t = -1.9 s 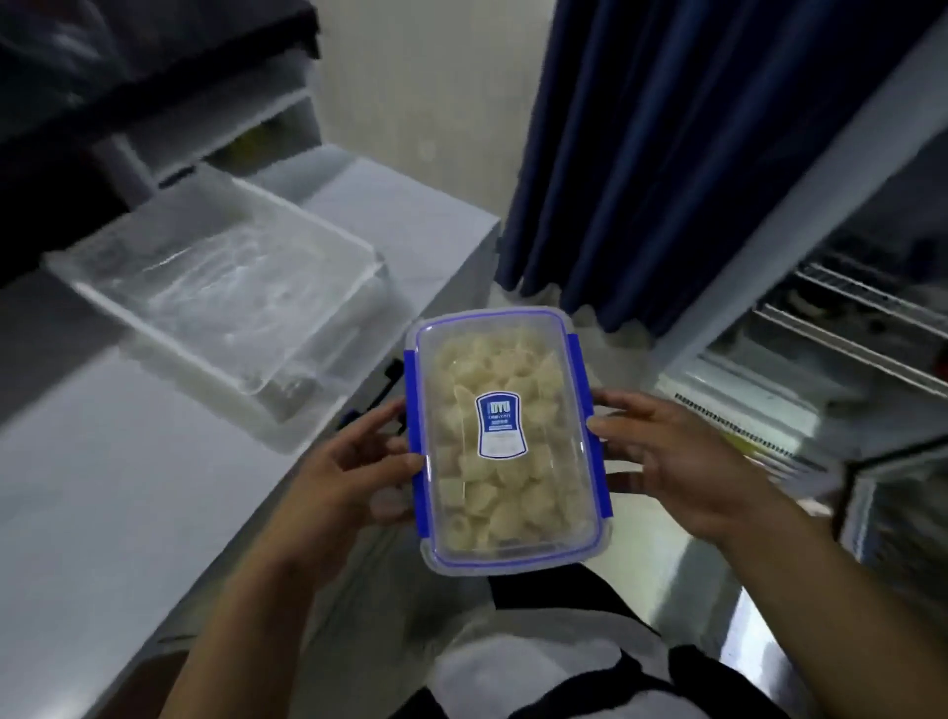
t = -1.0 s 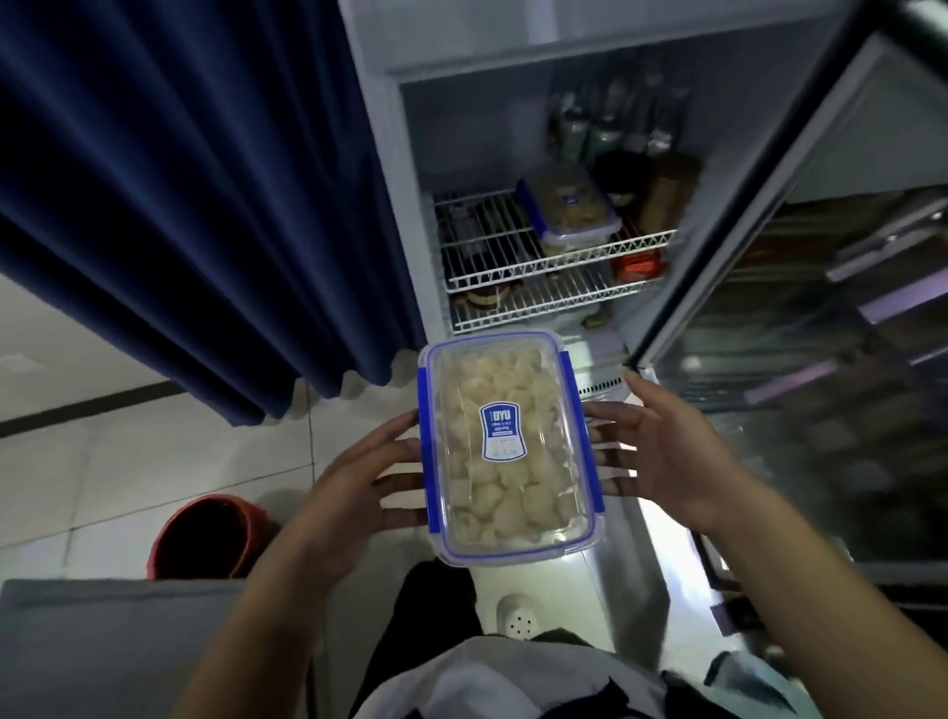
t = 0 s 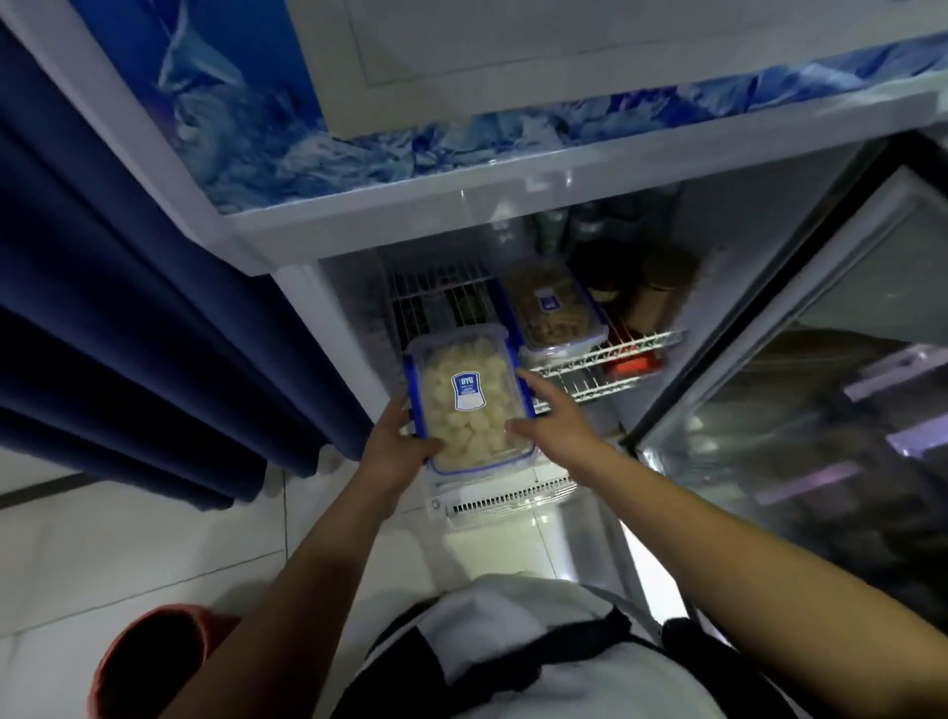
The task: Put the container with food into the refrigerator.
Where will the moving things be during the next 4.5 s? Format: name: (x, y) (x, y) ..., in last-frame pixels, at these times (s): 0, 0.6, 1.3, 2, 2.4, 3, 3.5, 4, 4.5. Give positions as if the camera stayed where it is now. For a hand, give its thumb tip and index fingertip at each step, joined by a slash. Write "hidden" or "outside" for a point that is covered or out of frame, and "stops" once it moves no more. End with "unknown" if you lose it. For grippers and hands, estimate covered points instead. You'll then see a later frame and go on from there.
clear food container with blue clips and pale food pieces: (470, 400) (469, 382) (454, 339) (451, 327) (451, 326) (449, 335) stops
glass refrigerator door: (822, 422) (822, 422) (822, 422) (822, 422) (822, 422) (822, 422) (822, 422) (913, 577) (924, 686)
left hand: (441, 447)/(424, 390) (476, 450)/(488, 395) (455, 399)/(486, 335) (451, 388)/(479, 324) (468, 411)/(481, 334) (510, 481)/(515, 401) (729, 693)/(786, 579) outside outside
right hand: (501, 426)/(508, 369) (511, 402)/(507, 358) (543, 388)/(542, 340) (559, 401)/(553, 340) (553, 406)/(553, 342) (593, 468)/(599, 395) outside outside unknown

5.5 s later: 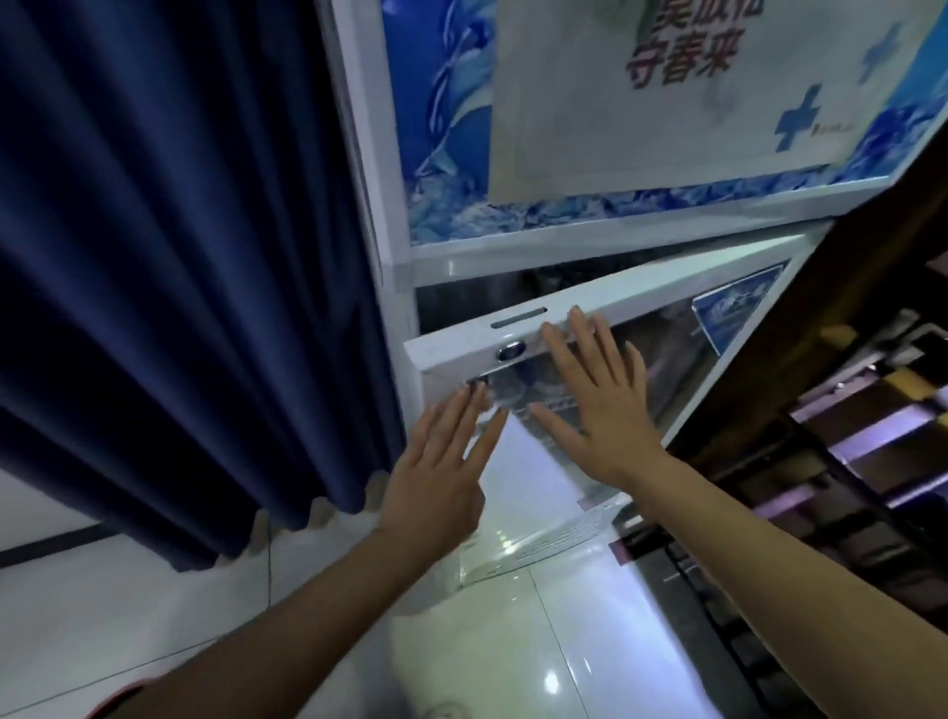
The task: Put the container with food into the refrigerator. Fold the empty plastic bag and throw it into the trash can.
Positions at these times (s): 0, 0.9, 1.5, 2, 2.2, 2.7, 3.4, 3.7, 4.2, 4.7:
glass refrigerator door: (592, 393) outside outside outside outside hidden hidden hidden hidden hidden
left hand: (457, 481)/(487, 403) (498, 488)/(482, 409) outside unknown
right hand: (534, 399)/(550, 328) (536, 449)/(541, 387) outside unknown

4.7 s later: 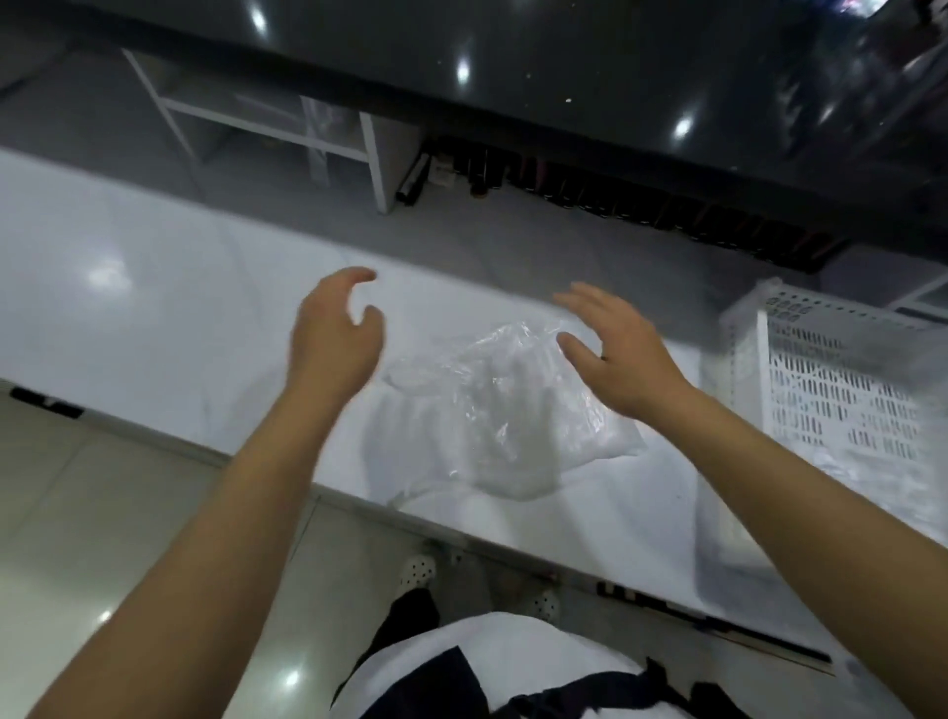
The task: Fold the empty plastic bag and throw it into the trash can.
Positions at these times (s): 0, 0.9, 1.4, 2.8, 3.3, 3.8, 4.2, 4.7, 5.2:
clear plastic bag: (511, 408) (520, 399) (530, 386) (552, 408) (552, 408) (552, 408) (540, 403) (524, 395) (531, 404)
clear plastic bag: (881, 497) (881, 497) (881, 497) (875, 538) outside (603, 410) (527, 391) (546, 406) (542, 406)
left hand: (370, 311)/(376, 273) (483, 365)/(449, 326) (536, 442)/(505, 393) (818, 479)/(817, 451) (896, 445)/(906, 421) (475, 269)/(474, 235) (494, 332)/(492, 285) (542, 408)/(526, 359) (546, 376)/(521, 339)
right hand: (559, 335)/(556, 296) (545, 377)/(553, 335) (566, 417)/(581, 370) outside outside (661, 297)/(662, 298) (605, 376)/(602, 377) (631, 394)/(647, 381) (563, 373)/(573, 329)

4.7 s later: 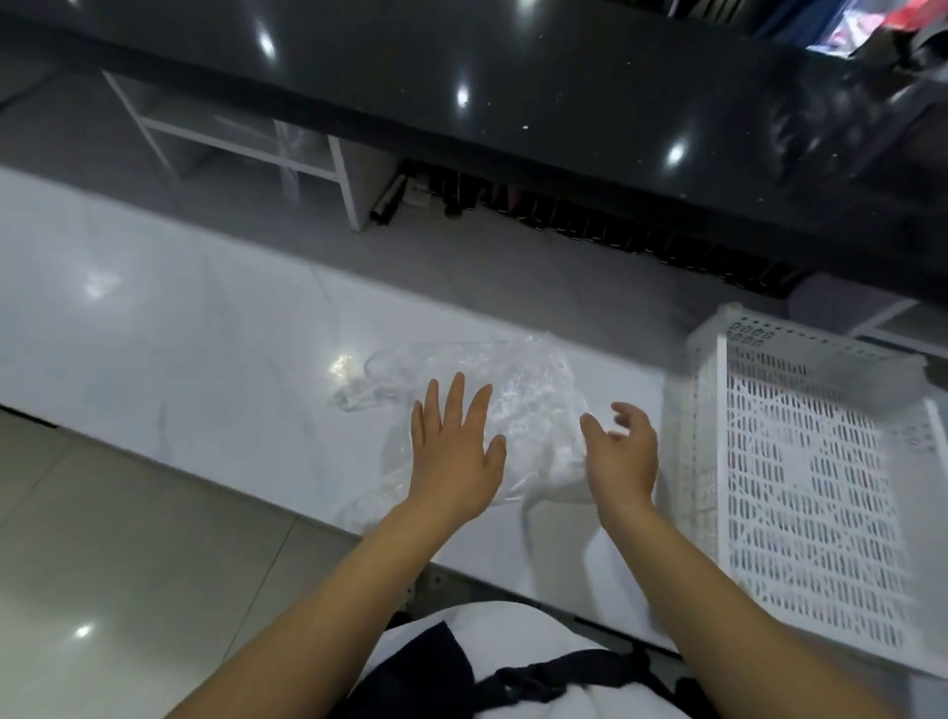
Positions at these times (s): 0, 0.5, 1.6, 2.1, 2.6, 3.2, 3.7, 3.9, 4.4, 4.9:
clear plastic bag: (481, 415) (495, 423) (483, 425) (478, 423) (482, 423) (481, 424) (479, 447) (527, 455) (479, 476) (471, 481)
clear plastic bag: (496, 427) (499, 428) (489, 429) (484, 427) (486, 428) (483, 429) (482, 451) (530, 459) (483, 480) (475, 485)
left hand: (497, 428)/(484, 379) (508, 395)/(486, 358) (457, 403)/(435, 355) (443, 393)/(411, 354) (468, 384)/(455, 327) (471, 372)/(481, 346) (494, 408)/(529, 372) (502, 450)/(545, 408) (526, 496)/(523, 460) (517, 465)/(503, 418)
right hand: (588, 416)/(605, 403) (524, 393)/(538, 349) (525, 395)/(526, 351) (521, 418)/(524, 373) (491, 473)/(500, 417) (476, 475)/(492, 423) (494, 478)/(505, 432) (579, 481)/(584, 445) (530, 442)/(533, 406) (520, 437)/(524, 396)

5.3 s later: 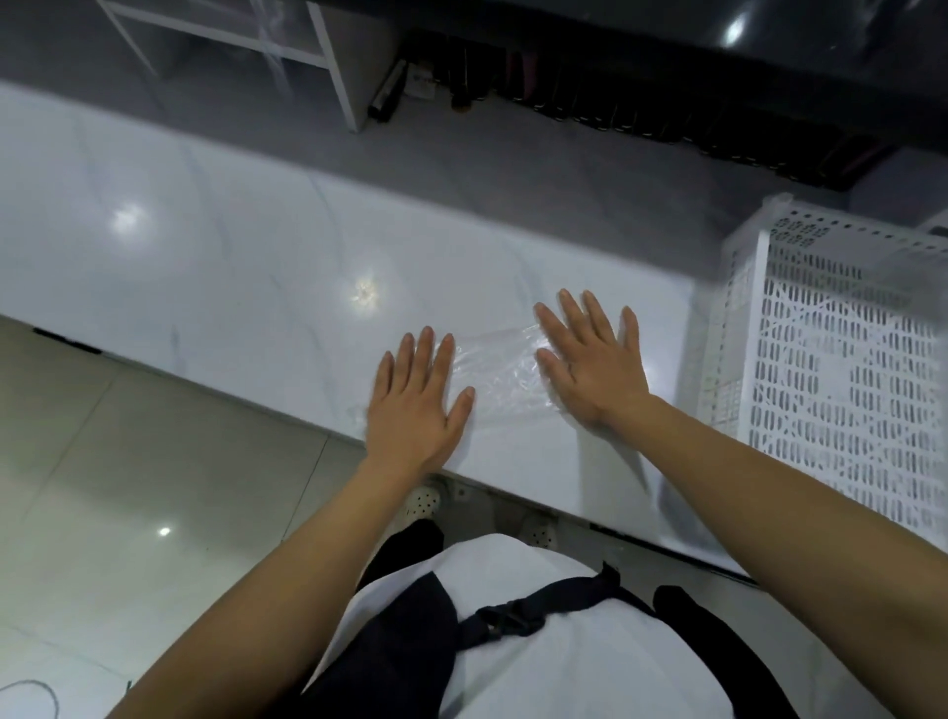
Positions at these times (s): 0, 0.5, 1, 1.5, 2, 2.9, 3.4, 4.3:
clear plastic bag: (489, 381) (477, 380) (500, 380) (501, 398) (542, 342) (609, 486) (800, 704) outside
clear plastic bag: (492, 384) (480, 383) (502, 383) (502, 403) (543, 346) (608, 490) (801, 712) outside
left hand: (466, 388)/(444, 337) (457, 392)/(429, 339) (500, 367)/(513, 306) (507, 370)/(536, 360) (511, 309)/(559, 277) (596, 436)/(592, 420) outside/(877, 660) outside
right hand: (544, 347)/(546, 304) (514, 358)/(522, 309) (528, 406)/(558, 356) (535, 423)/(576, 379) (557, 385)/(551, 358) (670, 505)/(692, 503) outside outside

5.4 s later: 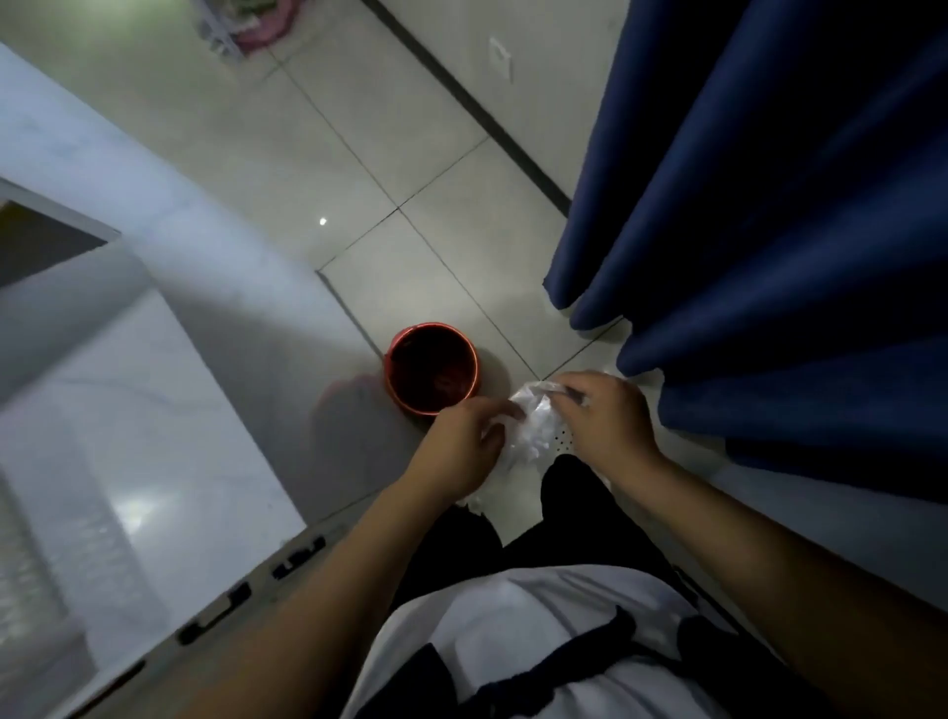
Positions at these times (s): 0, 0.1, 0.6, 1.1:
clear plastic bag: (533, 422) (522, 414) (456, 400) (429, 355)
clear plastic bag: (535, 424) (523, 415) (457, 401) (430, 356)
left hand: (494, 425)/(522, 415) (496, 403)/(516, 393) (441, 414)/(450, 403) (467, 378)/(445, 371)
right hand: (552, 393)/(545, 396) (539, 388)/(534, 394) (514, 402)/(512, 393) (528, 392)/(532, 376)

